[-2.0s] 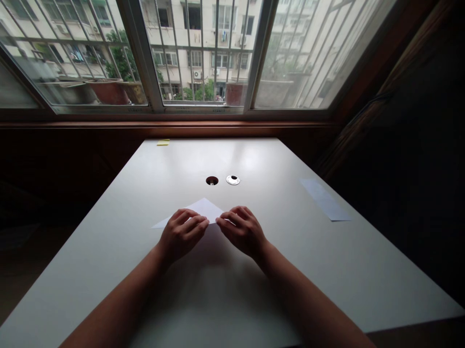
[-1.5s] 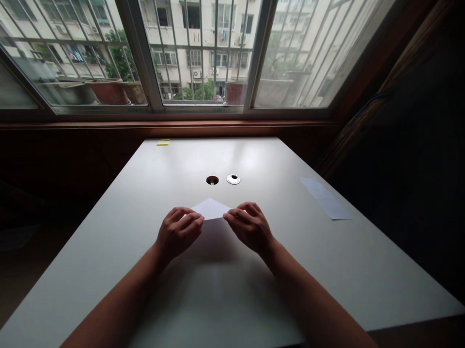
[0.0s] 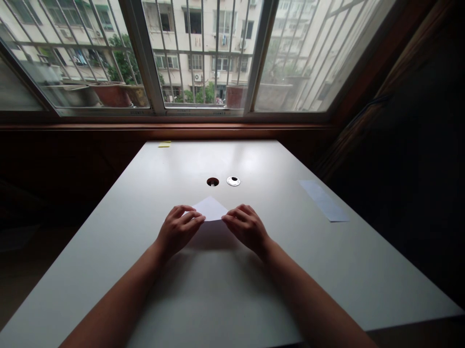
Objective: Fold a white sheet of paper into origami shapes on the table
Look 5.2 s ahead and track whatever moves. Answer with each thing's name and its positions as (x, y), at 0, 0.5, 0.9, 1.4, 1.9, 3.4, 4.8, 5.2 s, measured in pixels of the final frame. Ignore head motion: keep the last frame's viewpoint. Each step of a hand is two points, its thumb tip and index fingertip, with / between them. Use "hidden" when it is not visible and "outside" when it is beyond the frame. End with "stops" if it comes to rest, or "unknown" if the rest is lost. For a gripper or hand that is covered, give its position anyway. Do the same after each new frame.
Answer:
white origami paper: (211, 210) (212, 212) (212, 212) (223, 210) (244, 201) (221, 207) (221, 211) (214, 218)
left hand: (199, 223)/(206, 220) (201, 224)/(208, 222) (206, 229)/(214, 226) (199, 221)/(203, 221) (184, 210)/(187, 207) (201, 216)/(201, 219) (188, 205)/(188, 212) (196, 214)/(200, 209)
right hand: (228, 221)/(224, 220) (225, 224)/(220, 221) (220, 227)/(214, 225) (233, 220)/(227, 217) (256, 207)/(253, 204) (236, 207)/(235, 208) (235, 211)/(236, 216) (230, 217)/(229, 221)

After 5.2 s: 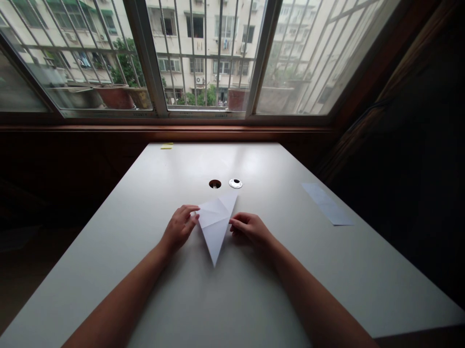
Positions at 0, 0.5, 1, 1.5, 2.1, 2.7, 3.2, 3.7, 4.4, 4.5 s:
white origami paper: (216, 220) (213, 221) (215, 216) (216, 215) (218, 214) (218, 212) (224, 210) (221, 210) (232, 207) (236, 206)
left hand: (197, 216)/(201, 211) (203, 229)/(209, 223) (206, 237)/(213, 223) (202, 226)/(208, 217) (202, 222)/(204, 211) (204, 223)/(208, 221) (200, 219)/(204, 217) (207, 227)/(217, 226) (202, 223)/(210, 223) (199, 221)/(206, 221)
right hand: (232, 220)/(231, 224) (227, 232)/(222, 225) (228, 228)/(224, 218) (229, 227)/(226, 218) (231, 225)/(228, 215) (230, 226)/(227, 216) (232, 222)/(225, 219) (225, 226)/(217, 223) (241, 219)/(229, 215) (246, 217)/(234, 213)

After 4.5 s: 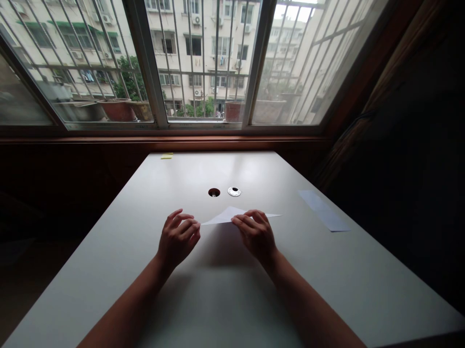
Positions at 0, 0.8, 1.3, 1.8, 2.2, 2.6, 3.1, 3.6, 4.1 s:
white origami paper: (231, 215) (219, 217) (212, 220) (203, 212) (207, 216) (211, 220) (215, 218) (218, 210) (218, 212)
left hand: (196, 230)/(203, 229) (205, 235)/(213, 229) (198, 231)/(204, 230) (188, 224)/(193, 222) (194, 228)/(200, 226) (202, 237)/(210, 234) (197, 231)/(202, 229) (187, 222)/(191, 220) (196, 228)/(201, 220)
right hand: (240, 225)/(229, 221) (221, 232)/(215, 228) (228, 231)/(222, 228) (258, 213)/(255, 211) (230, 228)/(226, 222) (223, 232)/(216, 231) (232, 226)/(227, 224) (248, 217)/(244, 214) (236, 223)/(232, 219)

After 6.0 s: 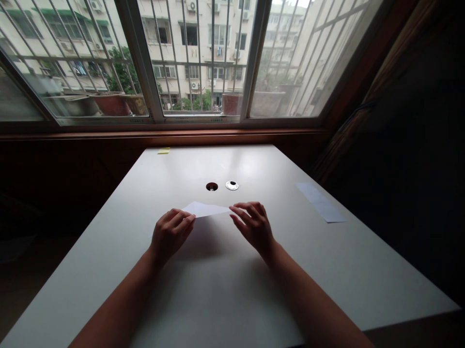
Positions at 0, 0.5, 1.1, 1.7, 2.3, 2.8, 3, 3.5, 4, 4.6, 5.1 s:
white origami paper: (199, 210) (201, 214) (194, 213) (197, 212) (216, 209) (232, 199) (223, 201) (211, 218) (210, 218) (213, 217) (214, 218)
left hand: (191, 221)/(197, 218) (201, 231)/(208, 228) (196, 226)/(202, 224) (199, 227)/(205, 225) (193, 223)/(197, 222) (182, 215)/(185, 215) (182, 215)/(185, 213) (191, 221)/(196, 211) (191, 220)/(195, 210) (197, 227)/(196, 206) (198, 228)/(201, 211)
right hand: (235, 217)/(230, 208) (219, 227)/(212, 224) (232, 219)/(226, 217) (227, 221)/(221, 215) (242, 215)/(236, 213) (260, 207)/(255, 202) (256, 210)/(251, 205) (235, 226)/(231, 222) (235, 225)/(228, 222) (229, 228)/(228, 203) (230, 228)/(230, 202)

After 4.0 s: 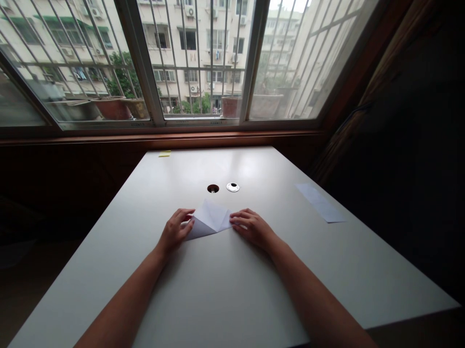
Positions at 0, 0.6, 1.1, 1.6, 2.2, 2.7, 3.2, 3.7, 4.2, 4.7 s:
left hand: (193, 222)/(196, 212) (199, 229)/(198, 208) (200, 230)/(203, 213) (199, 229)/(203, 215) (200, 226)/(201, 211) (197, 221)/(200, 218) (187, 218)/(188, 215) (184, 219)/(190, 217) (198, 230)/(203, 226) (197, 222)/(194, 230)
right hand: (235, 226)/(229, 224) (230, 229)/(229, 205) (231, 229)/(231, 204) (231, 227)/(231, 208) (233, 224)/(235, 210) (237, 221)/(238, 216) (239, 227)/(228, 222) (237, 223)/(229, 219) (239, 215)/(237, 221) (241, 211)/(244, 197)

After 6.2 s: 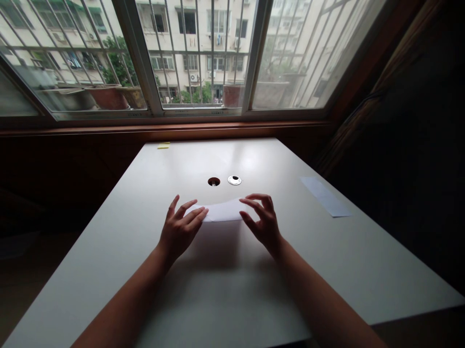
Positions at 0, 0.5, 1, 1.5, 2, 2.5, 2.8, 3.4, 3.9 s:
white origami paper: (218, 212) (218, 215) (218, 215) (218, 216) (220, 212) (221, 212) (219, 214) (215, 210) (207, 206)
left hand: (200, 220)/(212, 212) (202, 223)/(213, 215) (207, 227)/(217, 220) (208, 228)/(218, 225) (200, 221)/(209, 219) (205, 224)/(212, 214) (206, 224)/(215, 220) (193, 215)/(201, 209) (192, 214)/(197, 207)
right hand: (242, 212)/(241, 201) (230, 224)/(223, 221) (226, 227)/(220, 225) (225, 227)/(217, 224) (234, 222)/(227, 219) (232, 222)/(226, 219) (223, 227)/(216, 225) (242, 218)/(236, 217) (246, 214)/(244, 206)

